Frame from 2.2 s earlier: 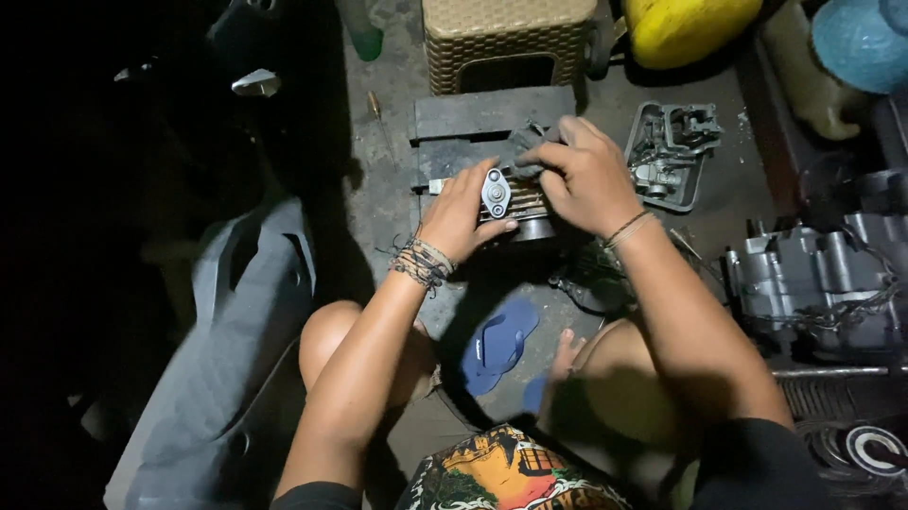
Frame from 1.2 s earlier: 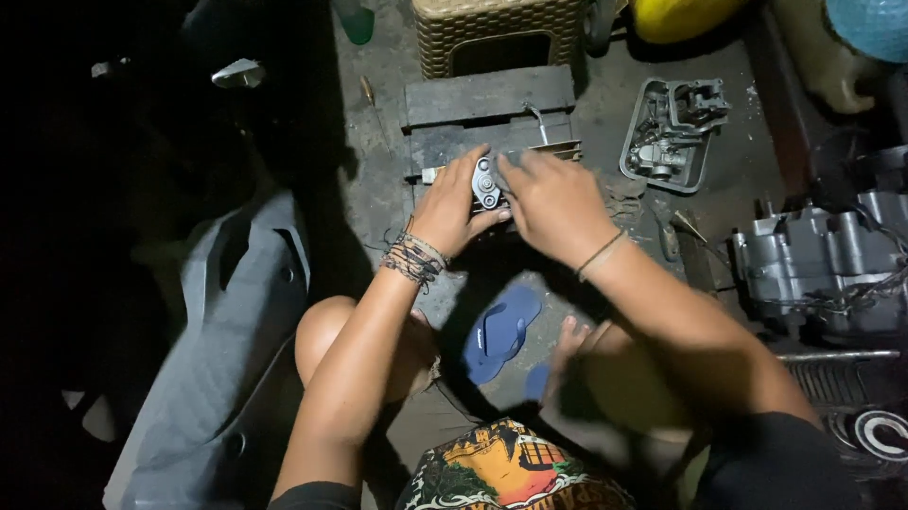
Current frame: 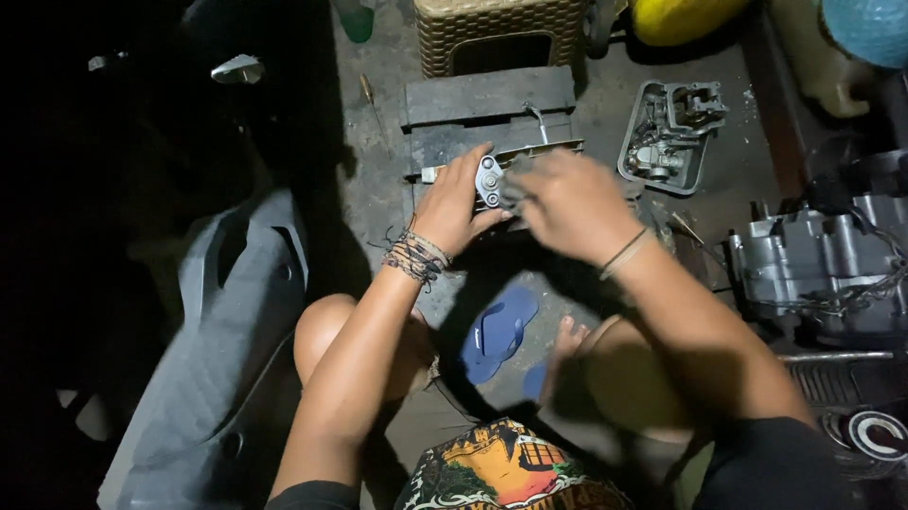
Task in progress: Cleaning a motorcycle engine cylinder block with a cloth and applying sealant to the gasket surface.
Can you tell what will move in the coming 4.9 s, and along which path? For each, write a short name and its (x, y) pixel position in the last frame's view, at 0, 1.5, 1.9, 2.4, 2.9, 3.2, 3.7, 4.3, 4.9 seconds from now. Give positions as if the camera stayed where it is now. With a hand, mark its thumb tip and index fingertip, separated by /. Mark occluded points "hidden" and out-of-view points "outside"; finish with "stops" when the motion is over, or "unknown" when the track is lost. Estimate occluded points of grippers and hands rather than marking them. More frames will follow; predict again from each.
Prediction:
grey cleaning cloth: (516, 184) (486, 167) (522, 131) (523, 152) (507, 134) (509, 140) (530, 142) (501, 229) (502, 198)
left hand: (508, 216)/(491, 144) (507, 214)/(481, 161) (511, 219)/(485, 150) stops
right hand: (522, 210)/(514, 192) (505, 195)/(475, 171) (541, 157)/(512, 142) (534, 173)/(520, 169) (532, 137)/(498, 119) (519, 163)/(496, 145) (542, 159)/(528, 143) (500, 252)/(506, 244) (509, 229)/(498, 203)

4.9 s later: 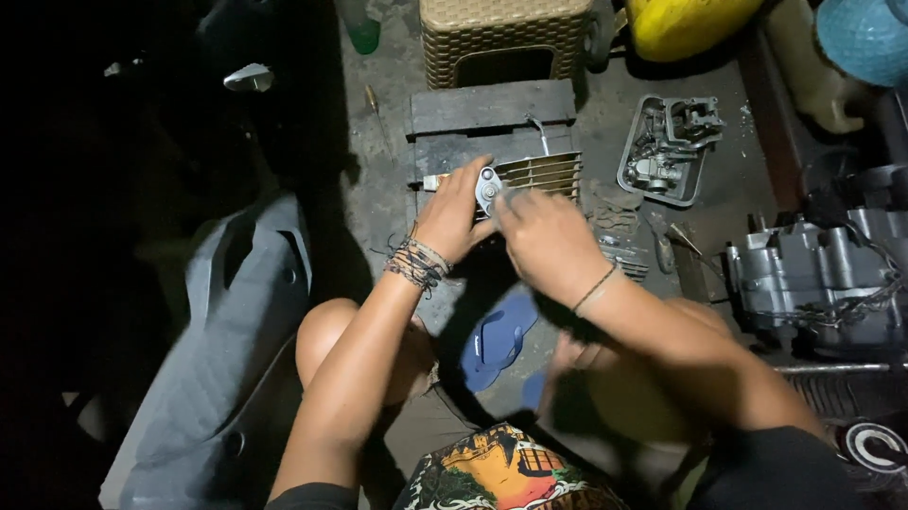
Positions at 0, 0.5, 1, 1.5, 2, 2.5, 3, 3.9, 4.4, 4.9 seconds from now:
grey cleaning cloth: (504, 207) (511, 187) (526, 179) (504, 215) (506, 175) (509, 176) (521, 181) (516, 177) (511, 181) (526, 193)
right hand: (510, 237)/(500, 211) (512, 222)/(509, 206) (531, 193)/(526, 174) (505, 246)/(499, 231) (515, 205)/(501, 192) (519, 192)/(504, 176) (534, 195)/(518, 177) (521, 214)/(497, 191) (509, 188)/(501, 174) (524, 195)/(524, 190)

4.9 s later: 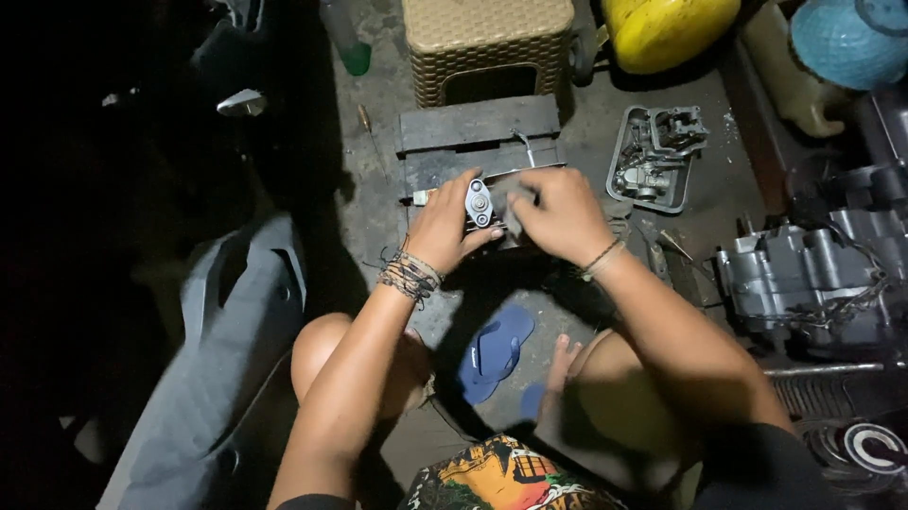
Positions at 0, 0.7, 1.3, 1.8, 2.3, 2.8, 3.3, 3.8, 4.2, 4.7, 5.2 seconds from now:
grey cleaning cloth: (511, 203) (501, 207) (497, 173) (491, 163) (506, 160) (490, 169) (504, 173) (480, 183) (486, 194) (490, 193) (489, 186)
left hand: (500, 237)/(480, 172) (501, 239)/(479, 172) (503, 238)/(474, 174) (500, 237)/(475, 179) (500, 236)/(473, 188) (499, 235)/(471, 192) (501, 236)/(472, 176) stops
right hand: (509, 205)/(509, 200) (507, 207)/(495, 192) (515, 187)/(497, 178) (507, 188)/(497, 188) (515, 180)/(515, 184) (517, 179)/(516, 185) (516, 195)/(517, 192) (501, 199)/(481, 187) (505, 206)/(493, 196) (514, 204)/(499, 195) (507, 201)/(494, 188)

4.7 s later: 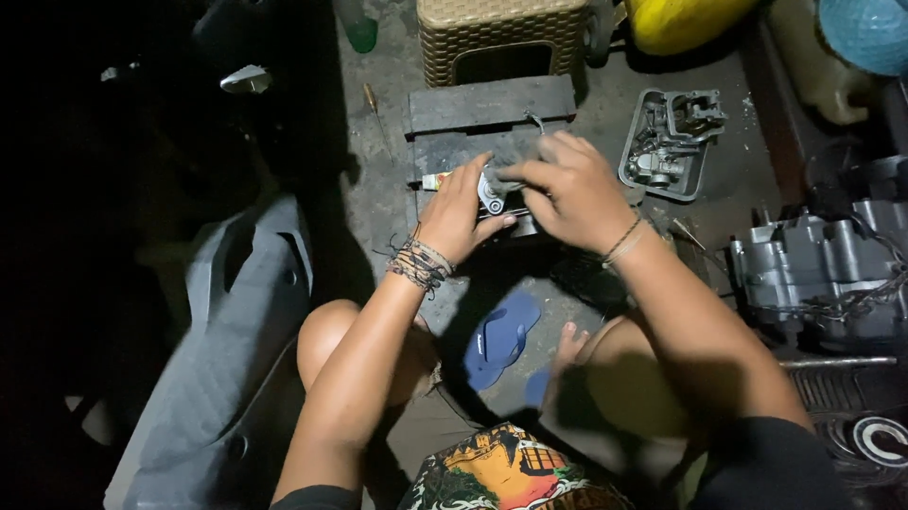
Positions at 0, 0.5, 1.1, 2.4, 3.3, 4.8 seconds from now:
grey cleaning cloth: (504, 178) (502, 171) (528, 203) (472, 191) (480, 151) (464, 212)
left hand: (514, 222)/(492, 152) (515, 220)/(489, 158) (509, 226)/(490, 147) (472, 210)/(481, 185) (487, 167)/(485, 146) (478, 229)/(485, 213)
right hand: (528, 190)/(513, 180) (520, 187)/(507, 173) (532, 209)/(522, 199) (520, 161)/(531, 152) (521, 158)/(540, 163) (516, 162)/(536, 163)

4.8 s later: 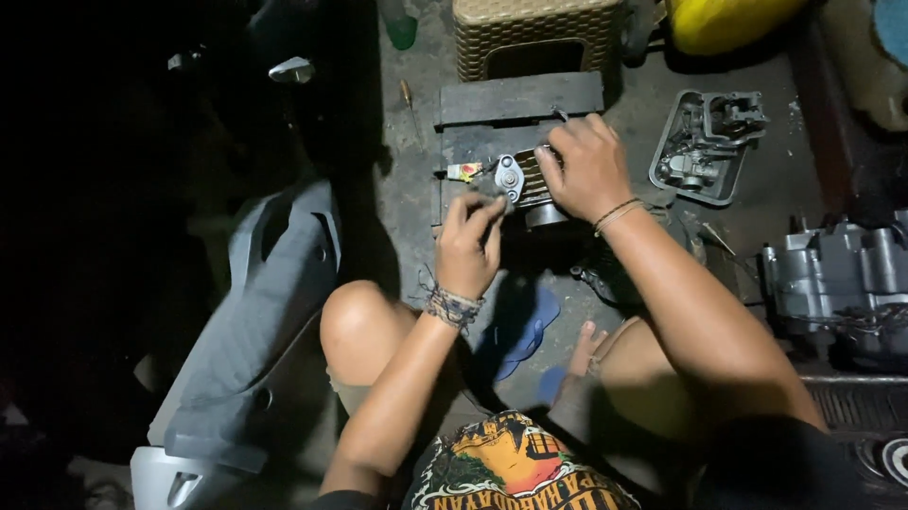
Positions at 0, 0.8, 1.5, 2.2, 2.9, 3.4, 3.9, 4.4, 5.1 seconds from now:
grey cleaning cloth: (482, 198) (506, 211) (495, 201) (486, 174) (482, 167) (484, 160) (478, 167) (475, 196) (497, 197)
left hand: (495, 215)/(501, 200) (508, 222)/(514, 203) (497, 217)/(506, 204) (488, 188)/(496, 168) (489, 186)/(500, 164) (492, 176)/(500, 158) (487, 173)/(491, 162) (470, 214)/(477, 199) (504, 212)/(511, 195)

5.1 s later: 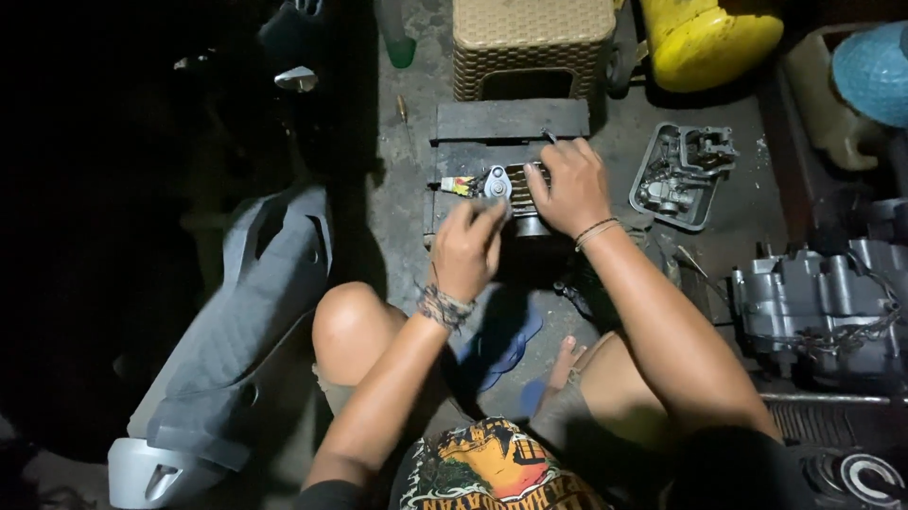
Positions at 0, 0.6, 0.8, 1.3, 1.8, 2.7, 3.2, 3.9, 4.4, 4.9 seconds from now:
grey cleaning cloth: (491, 208) (434, 156) (434, 167) (454, 162) (454, 162) hidden hidden hidden hidden hidden
small sealant tube with white cap: (458, 186) (458, 186) (458, 186) (458, 186) (464, 189) (481, 169) (503, 177) (507, 182) stops
left hand: (496, 222)/(504, 207) (431, 155)/(439, 139) (421, 166)/(421, 154) (449, 190)/(447, 182) (446, 188)/(442, 174) (480, 186)/(470, 166) (498, 187)/(505, 161) (496, 188)/(506, 168) (493, 186)/(498, 179) (503, 192)/(505, 182)
right hand: (526, 168)/(547, 174) (530, 169)/(550, 175) (530, 171)/(550, 177) (531, 172)/(540, 159) (529, 172)/(532, 156) (495, 195)/(489, 164) (506, 192)/(507, 161) (520, 177)/(525, 185) (513, 186)/(516, 164) (513, 183)/(510, 167)

